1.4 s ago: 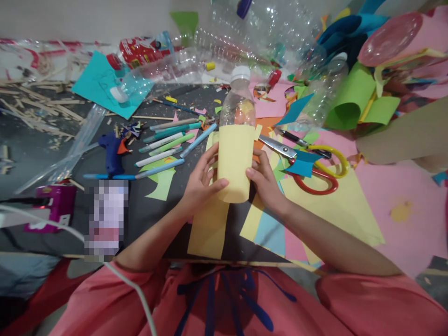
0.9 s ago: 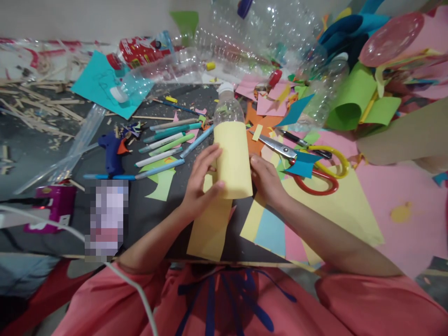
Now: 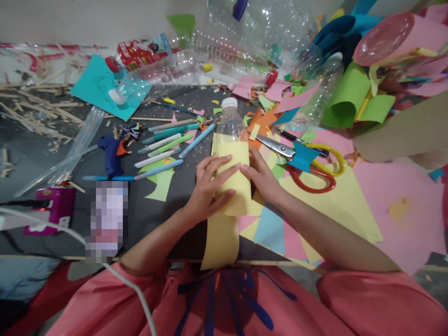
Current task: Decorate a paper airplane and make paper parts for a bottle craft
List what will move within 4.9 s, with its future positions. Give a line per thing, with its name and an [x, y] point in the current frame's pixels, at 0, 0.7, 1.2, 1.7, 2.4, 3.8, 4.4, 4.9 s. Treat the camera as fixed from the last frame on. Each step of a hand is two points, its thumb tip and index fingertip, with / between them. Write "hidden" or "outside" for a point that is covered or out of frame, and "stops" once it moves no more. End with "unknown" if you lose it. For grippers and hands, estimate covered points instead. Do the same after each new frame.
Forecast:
clear bottle wrapped in yellow paper: [232, 161] [233, 163] [233, 163] [234, 163] [234, 161] [221, 146] [238, 158] [243, 167]
left hand: [234, 192]/[241, 166] [231, 190]/[243, 163] [230, 189]/[242, 162] [230, 188]/[241, 161] [227, 180]/[213, 152] [223, 180]/[217, 157] [228, 183]/[224, 152] [245, 177]/[227, 163]
right hand: [238, 164]/[232, 144] [239, 165]/[244, 130] [240, 165]/[245, 130] [240, 166]/[244, 130] [243, 165]/[247, 136] [229, 186]/[225, 145] [280, 119]/[240, 152] [240, 157]/[234, 153]

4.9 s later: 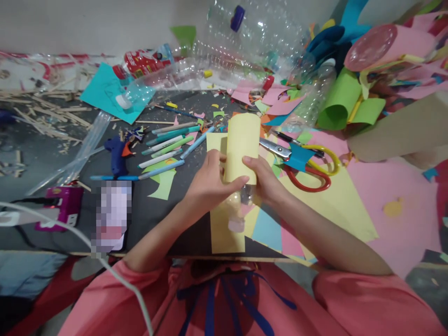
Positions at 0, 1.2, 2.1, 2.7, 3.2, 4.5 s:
clear bottle wrapped in yellow paper: [242, 166] [246, 165] [247, 162] [254, 158] stops
blue hot glue gun: [117, 151] [117, 151] [111, 138] [182, 145] [185, 153] [185, 155]
left hand: [244, 176]/[227, 163] [222, 168]/[229, 157] [131, 143]/[112, 151] [194, 164]/[177, 153] [189, 168]/[181, 160] [183, 170]/[178, 161]
right hand: [238, 156]/[233, 153] [247, 162]/[235, 151] [249, 160]/[239, 152] [257, 150]/[244, 147] [257, 147]/[249, 152] [254, 152]/[247, 151]

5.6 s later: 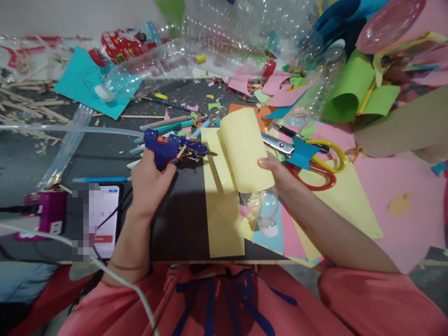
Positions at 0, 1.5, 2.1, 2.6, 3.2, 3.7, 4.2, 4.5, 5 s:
clear bottle wrapped in yellow paper: [249, 165] [248, 170] [249, 169] [249, 169] [249, 166] [250, 161] [251, 154] stops
blue hot glue gun: [168, 148] [153, 141] [74, 123] [149, 118] [102, 132] [104, 140] stops
left hand: [168, 164]/[163, 154] [157, 157]/[143, 139] [106, 131]/[103, 132] [162, 119]/[158, 119] [121, 143]/[101, 153] [197, 149]/[200, 144] [207, 156]/[211, 153] [210, 159]/[213, 154] [212, 159]/[215, 156]
right hand: [251, 163]/[233, 152] [249, 169]/[237, 162] [251, 166]/[235, 160] [252, 165]/[230, 154] [252, 163]/[230, 148] [254, 155]/[240, 150] [252, 155]/[242, 136] stops

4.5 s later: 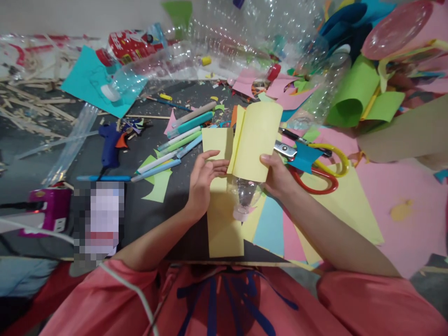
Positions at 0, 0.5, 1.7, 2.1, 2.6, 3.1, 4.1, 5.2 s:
clear bottle wrapped in yellow paper: [254, 157] [255, 157] [256, 156] [253, 162] [252, 169] [247, 175] stops
left hand: [214, 160]/[217, 155] [216, 160]/[218, 157] [231, 188]/[242, 160] [223, 188]/[241, 162] [233, 206]/[253, 177] [228, 185]/[240, 158] [237, 188]/[248, 167] [227, 177]/[233, 149]
right hand: [255, 156]/[245, 136] [255, 156]/[244, 138] [257, 154]/[244, 143] [259, 156]/[235, 146] [258, 150]/[232, 155] [247, 157]/[226, 165] [249, 152]/[231, 163] [245, 153]/[229, 161]

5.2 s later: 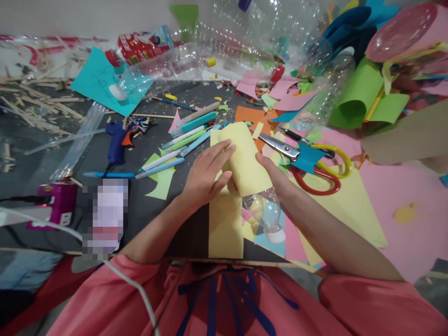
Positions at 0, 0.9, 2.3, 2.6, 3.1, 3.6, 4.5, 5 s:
clear bottle wrapped in yellow paper: [249, 173] [247, 173] [266, 131] [237, 105] [228, 116] [246, 146] [252, 124] [252, 124]
yellow paper strip: [225, 203] [225, 203] [225, 203] [225, 203] [230, 202] [225, 191] [231, 184] [242, 177]
left hand: [229, 175]/[236, 148] [225, 177]/[229, 143] [241, 187]/[232, 142] [210, 151]/[200, 133] [190, 136]/[181, 131] [178, 138]/[179, 127] [220, 154]/[216, 160] [223, 154]/[218, 155]
right hand: [247, 152]/[231, 160] [250, 158]/[229, 156] [266, 149]/[261, 130] [240, 166]/[236, 161] [232, 184]/[223, 166] [240, 174]/[232, 172] [247, 165]/[245, 150] [249, 164]/[247, 150]

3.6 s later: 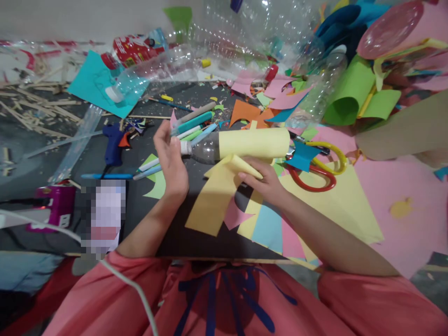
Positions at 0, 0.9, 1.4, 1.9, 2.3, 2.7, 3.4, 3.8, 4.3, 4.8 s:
clear bottle wrapped in yellow paper: [242, 145] [246, 123] stops
yellow paper strip: [218, 189] [223, 182] [234, 174] [223, 173] [218, 168] [232, 159] [232, 176] [232, 183] stops
left hand: [174, 138]/[175, 128] [215, 153]/[212, 159] [218, 153]/[214, 154] [217, 158]/[205, 133] [214, 151]/[203, 138] [227, 161]/[228, 159] [235, 172]/[229, 156] [233, 172]/[227, 147] [232, 168]/[227, 153] [230, 167]/[227, 155]
right hand: [236, 173]/[228, 171] [243, 163]/[241, 149] [244, 163]/[242, 149] [243, 167]/[250, 142] [222, 208]/[210, 205] [232, 173]/[235, 178] [242, 160]/[247, 170] [241, 161]/[251, 172] stops

